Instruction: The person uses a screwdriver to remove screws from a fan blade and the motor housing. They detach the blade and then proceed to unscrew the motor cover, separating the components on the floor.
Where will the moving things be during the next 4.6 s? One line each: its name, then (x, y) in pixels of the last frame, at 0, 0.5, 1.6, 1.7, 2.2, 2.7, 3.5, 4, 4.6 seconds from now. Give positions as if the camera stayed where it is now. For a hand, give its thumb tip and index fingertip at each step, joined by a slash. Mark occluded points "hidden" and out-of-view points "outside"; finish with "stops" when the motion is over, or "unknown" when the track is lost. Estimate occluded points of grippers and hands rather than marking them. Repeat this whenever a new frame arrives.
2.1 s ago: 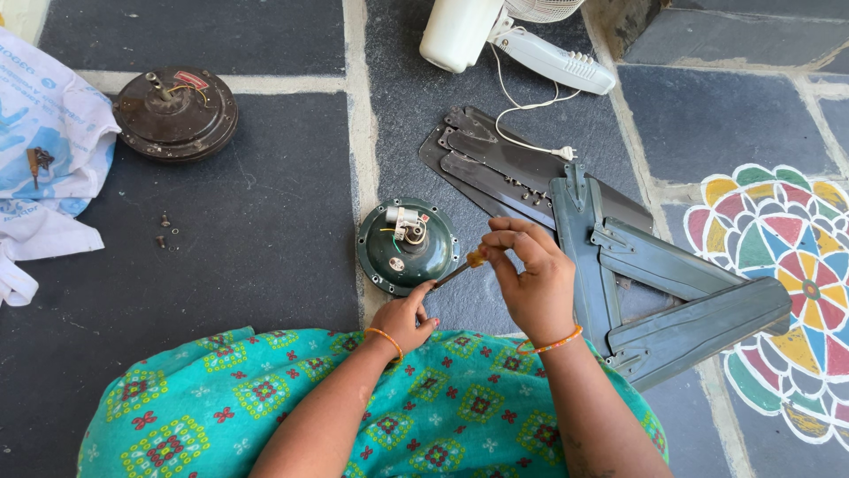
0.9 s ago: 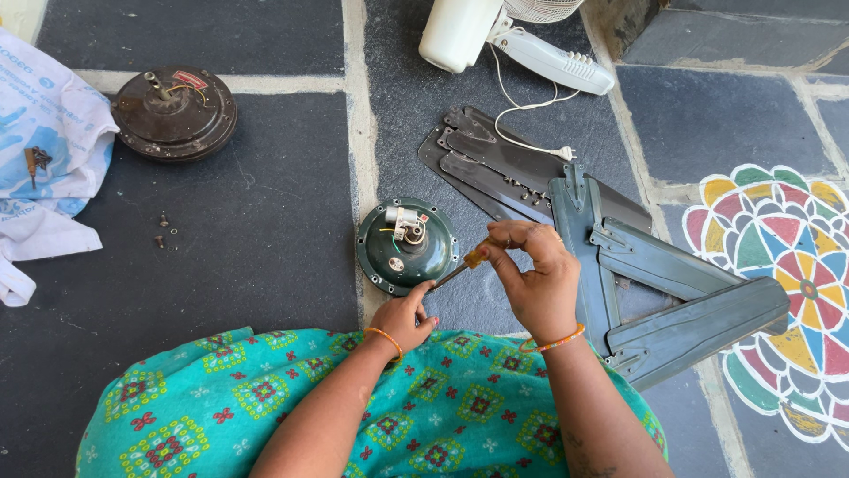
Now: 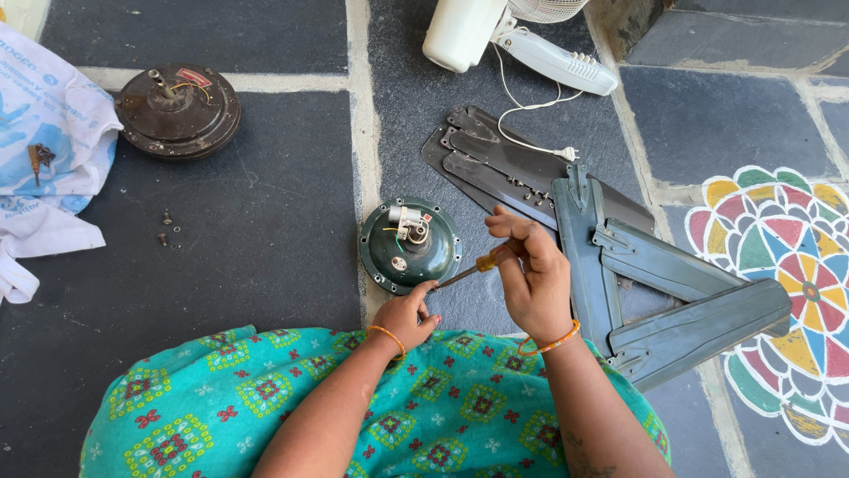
yellow-handled screwdriver: (480, 266) (480, 271) (507, 284) (505, 283) (504, 289) (503, 303) (485, 304) stops
left hand: (437, 320)/(436, 282) (437, 320)/(437, 280) (433, 306)/(443, 285) (428, 302)/(442, 284) (427, 298)/(435, 288) (431, 293)/(430, 292) (442, 286)/(431, 284) (355, 214)/(343, 211) (234, 236)/(217, 233)
right hand: (506, 250)/(497, 236) (512, 266)/(497, 246) (512, 245)/(497, 233) (506, 243)/(493, 230) (491, 257)/(500, 230) (489, 280)/(498, 249) (483, 292)/(486, 257) (474, 300)/(479, 263) (475, 300)/(478, 266)

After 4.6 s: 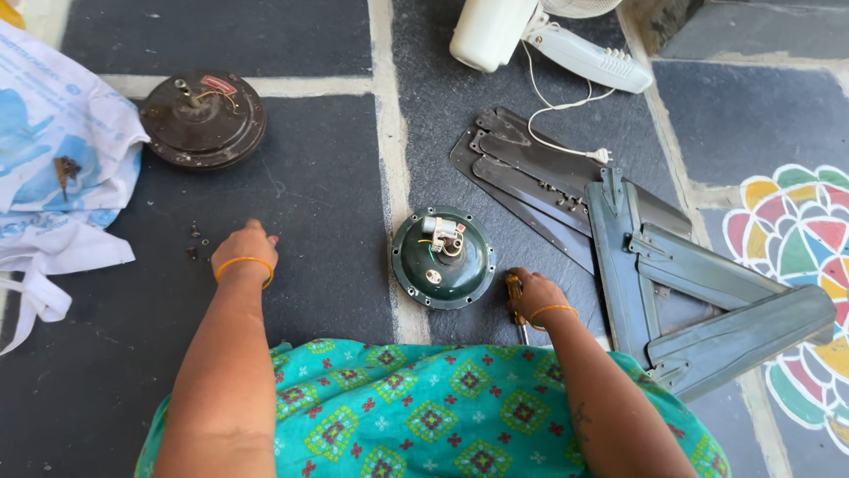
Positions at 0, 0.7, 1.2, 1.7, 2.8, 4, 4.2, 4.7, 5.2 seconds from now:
dark green fan motor housing: (442, 258) (442, 258) (442, 258) (442, 258) (442, 258) (445, 258) (434, 254) (418, 241) (413, 242)
yellow-handled screwdriver: (519, 316) (519, 316) (519, 316) (520, 318) (519, 319) (518, 338) (518, 338) (518, 338) (520, 320)
left hand: (272, 237)/(254, 234) (269, 240)/(255, 234) (274, 243)/(261, 233) (278, 240)/(262, 230) (178, 200)/(192, 219) (449, 235)/(443, 219) (425, 225)/(423, 212) (387, 209)/(393, 199) (387, 203)/(394, 197)
right hand: (510, 306)/(513, 271) (509, 303)/(512, 270) (509, 302)/(511, 269) (511, 303)/(513, 270) (510, 301)/(515, 273) (486, 289)/(483, 268) (479, 287)/(470, 259) (454, 286)/(458, 238) (453, 293)/(456, 243)

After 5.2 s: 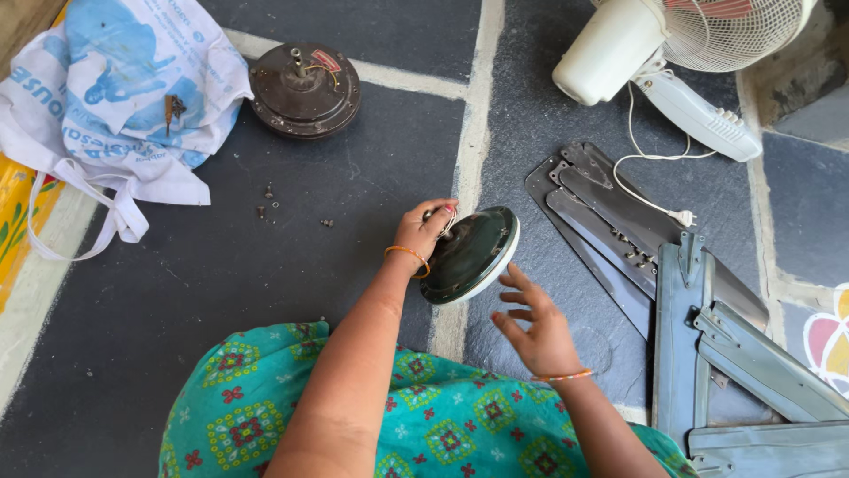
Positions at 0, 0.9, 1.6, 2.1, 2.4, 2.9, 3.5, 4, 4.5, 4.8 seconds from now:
dark green fan motor housing: (467, 254) (467, 242) (512, 258) (543, 256) (546, 245) (539, 250) (528, 236) (529, 238) (531, 247) (531, 250)
yellow-handled screwdriver: (555, 358) (569, 324) (660, 310) (663, 300) (684, 289) (730, 301) (728, 286) (715, 294) (687, 282) (717, 291)
left hand: (448, 208)/(456, 203) (442, 197)/(450, 195) (517, 214)/(514, 216) (554, 211)/(558, 213) (546, 198)/(556, 202) (541, 203)/(553, 207) (521, 193)/(534, 194) (523, 195)/(535, 197) (531, 202)/(544, 205) (533, 204)/(546, 208)
right hand: (497, 316)/(512, 266) (566, 286)/(575, 296) (727, 311)/(739, 309) (792, 325)/(766, 317) (837, 321)/(792, 305) outside/(824, 319) outside/(815, 299) outside/(808, 301) (838, 303)/(777, 315) (845, 295)/(787, 302)

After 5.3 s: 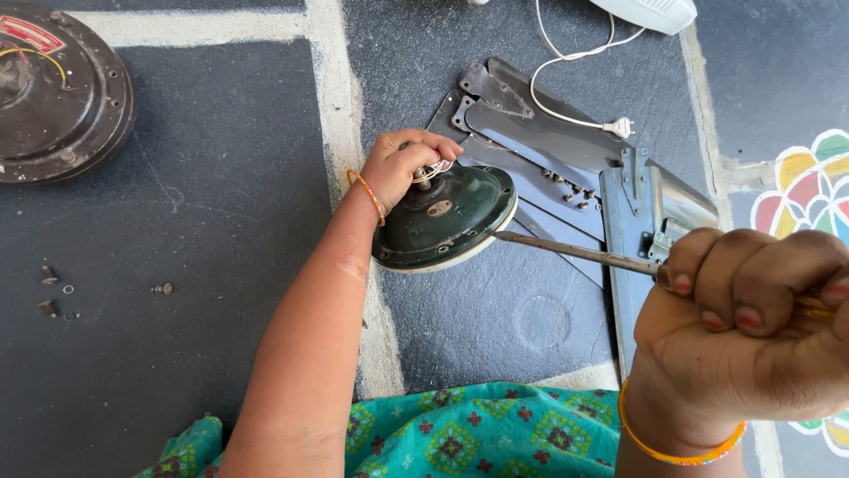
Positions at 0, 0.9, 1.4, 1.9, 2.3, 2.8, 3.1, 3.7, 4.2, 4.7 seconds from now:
dark green fan motor housing: (442, 216) (444, 220) (453, 244) (454, 254) (463, 246) (453, 248) (453, 243) (446, 230) (441, 219) (449, 230)
yellow-handled screwdriver: (655, 270) (640, 270) (606, 308) (616, 341) (616, 337) (594, 340) (572, 343) (562, 333) (551, 322) (601, 329)
left hand: (433, 156)/(451, 157) (437, 161)/(455, 163) (474, 197)/(483, 197) (479, 218)/(483, 187) (486, 219)/(474, 193) (468, 224)/(474, 210) (465, 211)/(471, 203) (445, 184)/(458, 185) (432, 164)/(451, 165) (456, 185)/(466, 185)
right hand: outside/(792, 299) (842, 280)/(759, 299) (693, 317)/(676, 307) (654, 364)/(655, 344) (628, 363)/(619, 333) (611, 363)/(600, 334) (587, 367)/(579, 337) (576, 360)/(570, 328) (568, 350)/(561, 320) (623, 356)/(609, 322)

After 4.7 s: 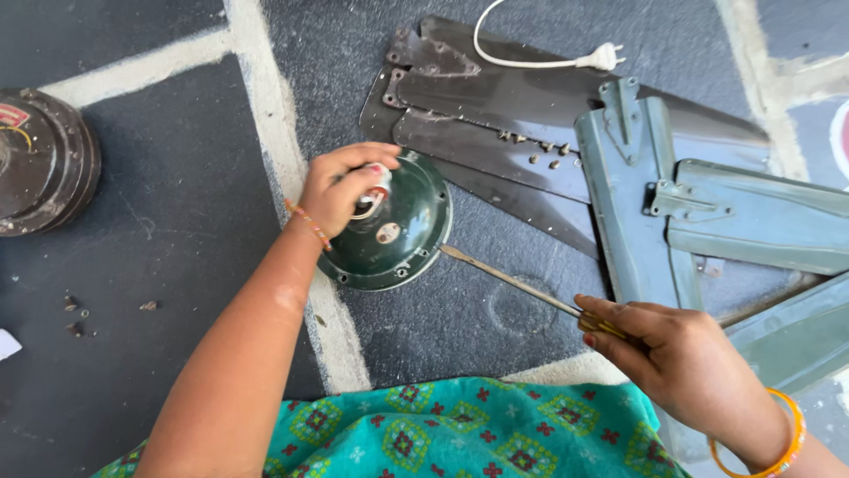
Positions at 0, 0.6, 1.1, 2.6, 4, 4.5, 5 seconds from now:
dark green fan motor housing: (379, 219) (392, 216) (387, 213) (397, 198) (374, 188) (395, 205) (406, 205)
yellow-handled screwdriver: (568, 311) (560, 315) (557, 290) (546, 298) (570, 273) (564, 260) (552, 280)
left hand: (376, 172)/(394, 168) (398, 181)/(411, 177) (386, 180)/(403, 176) (393, 161)/(413, 155) (347, 127)/(375, 126) (394, 151)/(412, 151) (427, 175)/(438, 177)
right hand: (590, 344)/(583, 302) (578, 341)/(572, 309) (581, 319)/(571, 287) (570, 328)/(561, 305) (582, 318)/(593, 277) (565, 300)/(571, 272) (561, 299)/(571, 270)

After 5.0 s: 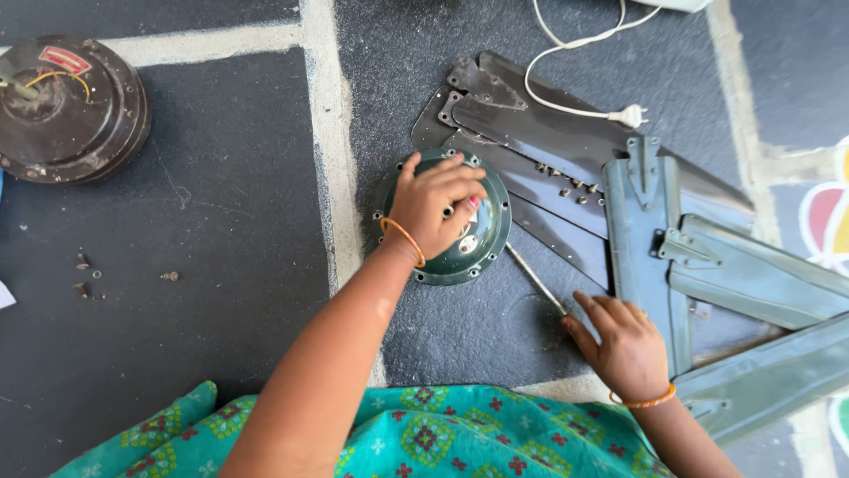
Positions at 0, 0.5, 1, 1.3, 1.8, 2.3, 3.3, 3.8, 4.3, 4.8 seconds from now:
dark green fan motor housing: (443, 216) (433, 218) (417, 259) (439, 277) (424, 284) (417, 302) (415, 289) (423, 286) (432, 271) (440, 256)
yellow-handled screwdriver: (556, 304) (549, 318) (538, 339) (538, 339) (538, 339) (538, 339) (538, 339) (538, 339) (538, 339) (558, 270)
left hand: (469, 192)/(476, 196) (431, 200)/(447, 193) (348, 229)/(382, 198) (373, 218)/(412, 197) (379, 223)/(382, 208) (416, 332)/(409, 260) (421, 339)/(404, 229) (423, 337)/(408, 238) (405, 300)/(397, 230) (408, 281)/(394, 263)
right hand: (567, 321)/(578, 295) (482, 185)/(476, 191) (446, 265)/(466, 243) (429, 291)/(474, 266) (391, 319)/(465, 244) (409, 373)/(436, 243) (420, 353)/(416, 247) (419, 364)/(428, 240) (425, 354)/(457, 217) (555, 299)/(588, 278)

